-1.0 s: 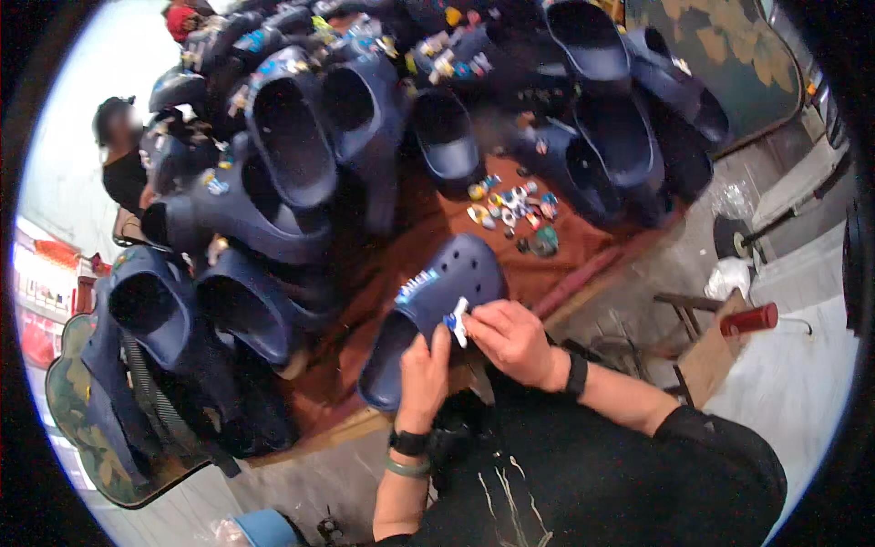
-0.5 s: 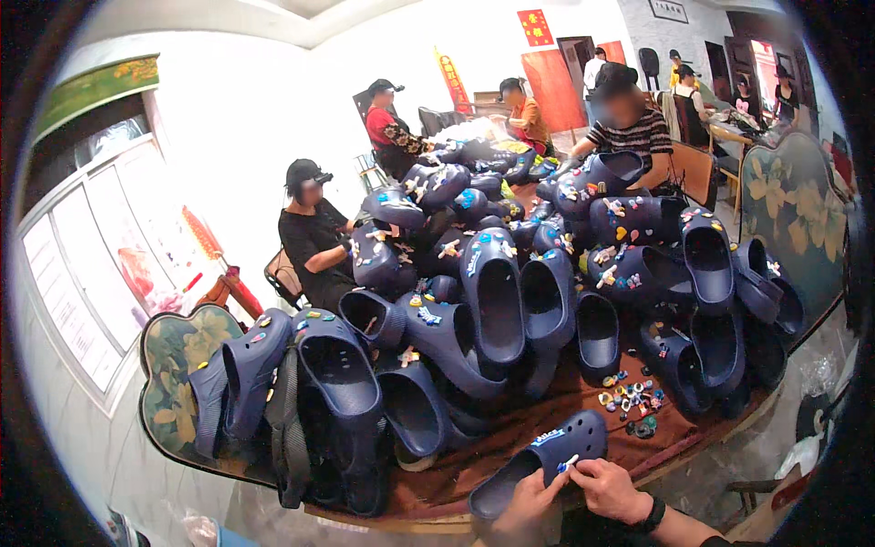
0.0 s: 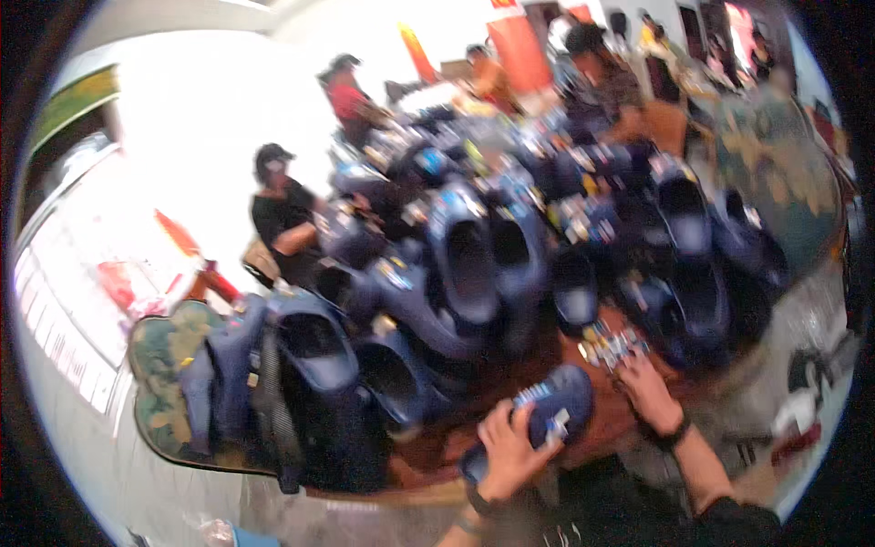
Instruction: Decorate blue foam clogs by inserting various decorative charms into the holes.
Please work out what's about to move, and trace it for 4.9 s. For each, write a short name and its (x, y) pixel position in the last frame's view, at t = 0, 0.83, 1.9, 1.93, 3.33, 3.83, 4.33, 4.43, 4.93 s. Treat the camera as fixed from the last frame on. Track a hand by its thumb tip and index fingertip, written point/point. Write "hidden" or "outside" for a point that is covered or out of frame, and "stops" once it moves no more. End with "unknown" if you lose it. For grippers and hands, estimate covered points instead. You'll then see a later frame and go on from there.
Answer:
small yellow charm: hidden hidden hidden hidden hidden hidden (586, 327) (586, 329) (567, 337)
left hand: (554, 436)/(526, 402) (553, 443)/(513, 414) unknown
right hand: (626, 386)/(620, 369) (578, 404)/(570, 394) (578, 414)/(576, 405) (576, 414)/(576, 405) (599, 332)/(600, 330) (598, 356)/(598, 349) (589, 336)/(594, 330) (590, 339)/(590, 332) (573, 340)/(568, 334)

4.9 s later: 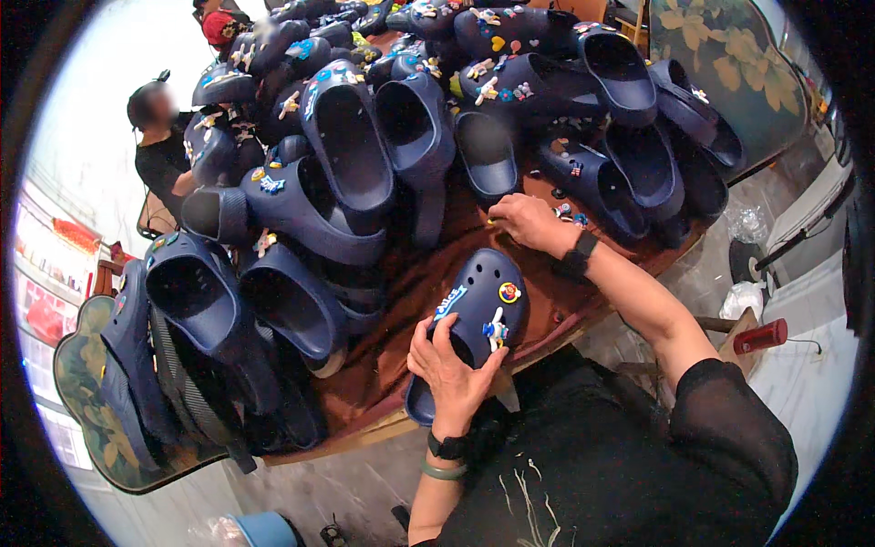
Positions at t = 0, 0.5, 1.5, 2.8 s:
small yellow charm: (491, 222) (471, 281) (468, 284) (469, 269)
right hand: (498, 224)/(492, 217) (469, 282)/(472, 274) (469, 288)/(470, 265) (473, 277)/(470, 268)

